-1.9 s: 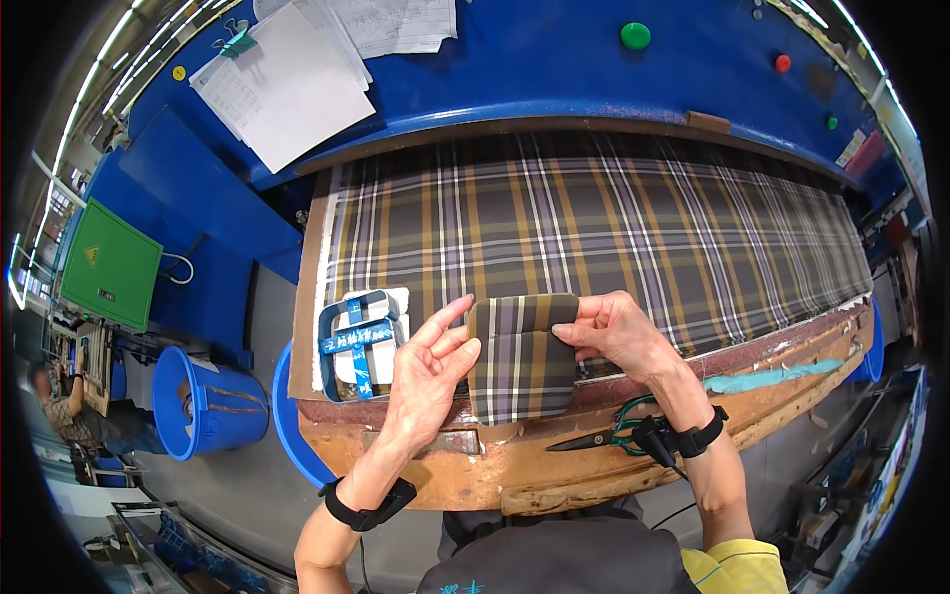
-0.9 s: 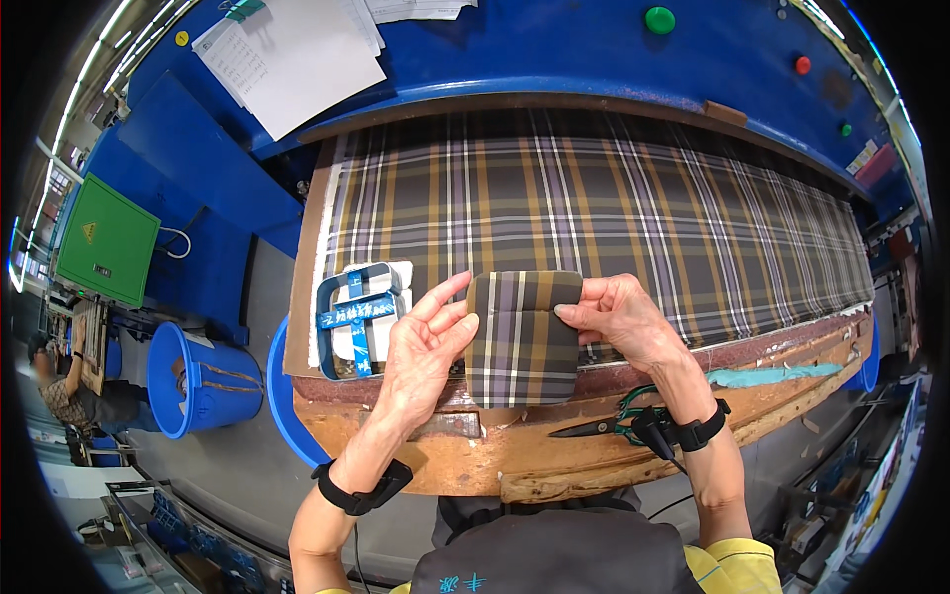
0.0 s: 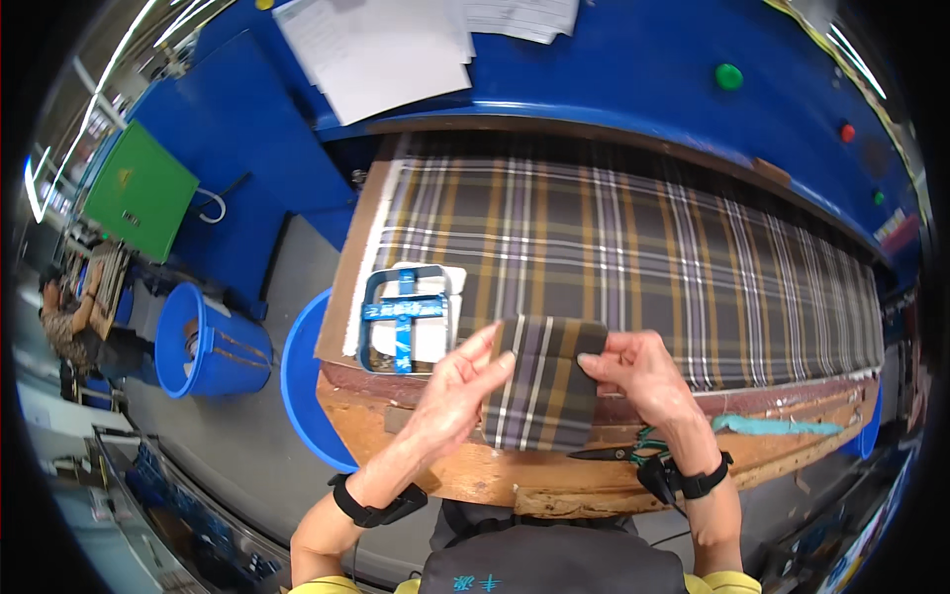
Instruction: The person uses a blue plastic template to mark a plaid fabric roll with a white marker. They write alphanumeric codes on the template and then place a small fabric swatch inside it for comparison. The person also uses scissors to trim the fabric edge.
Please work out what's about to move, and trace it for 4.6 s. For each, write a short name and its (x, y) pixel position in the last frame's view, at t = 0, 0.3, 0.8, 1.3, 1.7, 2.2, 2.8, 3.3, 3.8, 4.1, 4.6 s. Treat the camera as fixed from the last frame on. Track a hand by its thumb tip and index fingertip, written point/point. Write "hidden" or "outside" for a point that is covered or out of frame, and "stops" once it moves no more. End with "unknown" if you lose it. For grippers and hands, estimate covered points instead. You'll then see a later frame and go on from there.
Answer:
plaid fabric swatch: (543, 383) (443, 419) (320, 401) (354, 384) (377, 381) (398, 379) (376, 354) stops
blue cutting die template: (405, 316) (405, 316) (411, 317) (389, 333) (397, 336) (397, 341) (424, 363) (382, 290) (479, 291) (508, 299) (555, 304)
left hand: (506, 356)/(507, 320) (406, 403)/(408, 366) (284, 398)/(287, 372) (319, 367)/(326, 340) (340, 363)/(347, 332) (367, 357)/(377, 324) (389, 430)/(368, 303) (287, 275)/(346, 246) (350, 324)/(409, 294) (408, 336)/(442, 311) (472, 360)/(482, 320)
right hand: (582, 357)/(589, 374) (502, 351)/(501, 370) (465, 331)/(468, 305) (472, 358)/(475, 311) (472, 361)/(476, 334) (466, 370)/(475, 316) (506, 355)/(497, 377) (531, 283)/(472, 285) (558, 289)/(528, 268) (598, 278)/(553, 269) (657, 204)/(590, 256)

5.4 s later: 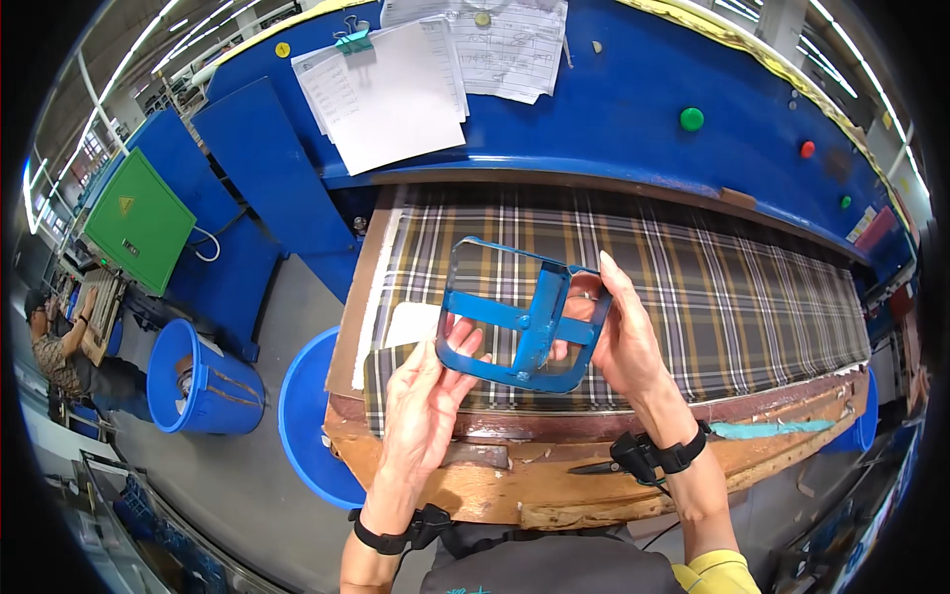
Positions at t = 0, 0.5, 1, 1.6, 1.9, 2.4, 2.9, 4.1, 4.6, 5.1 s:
plaid fabric swatch: (383, 380) (383, 380) (383, 380) (383, 380) (383, 380) (392, 400) (319, 385) (131, 576) (337, 489) (337, 489)
blue cutting die template: (522, 316) (513, 333) (413, 385) (337, 483) (285, 499) (269, 533) outside outside outside outside
left hand: (431, 346)/(448, 316) (401, 349)/(438, 310) (311, 398)/(370, 340) (286, 526)/(314, 464) (244, 535)/(259, 482) (240, 565)/(243, 519) outside outside outside outside
right hand: (614, 259)/(561, 292) (595, 269)/(551, 301) (503, 361)/(495, 383) (409, 489)/(424, 495) (404, 443)/(405, 432) (411, 389)/(426, 363) (342, 379)/(327, 294) unknown

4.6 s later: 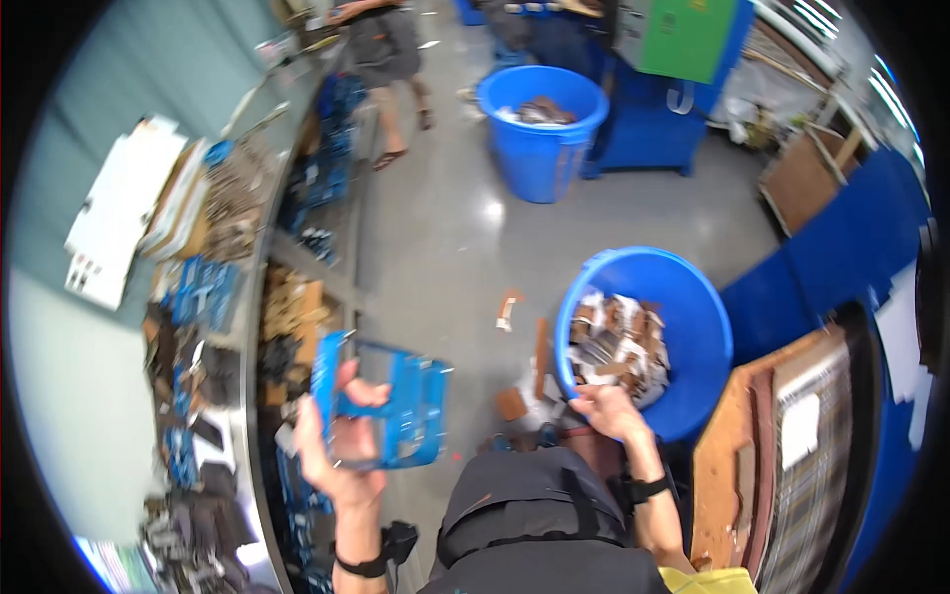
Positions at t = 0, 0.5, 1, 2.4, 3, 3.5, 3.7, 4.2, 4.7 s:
blue cutting die template: (382, 404) (396, 403) (402, 437) (407, 459) (408, 465) (413, 467) (415, 468) (378, 473) (278, 431)
left hand: (289, 406)/(341, 365) (296, 424)/(353, 366) (312, 494)/(364, 412) (367, 547)/(375, 437) (362, 558)/(408, 465) (369, 568)/(414, 471) (375, 569)/(421, 473) (336, 555)/(353, 456) (242, 476)/(266, 430)
right hand: (577, 402)/(579, 389) (516, 389)/(502, 384) (452, 442)/(475, 454) (456, 442)/(467, 448) (461, 452)/(476, 452) (464, 448)/(479, 454) (465, 448)/(480, 454) (431, 449)/(444, 458) (317, 407)/(329, 416)

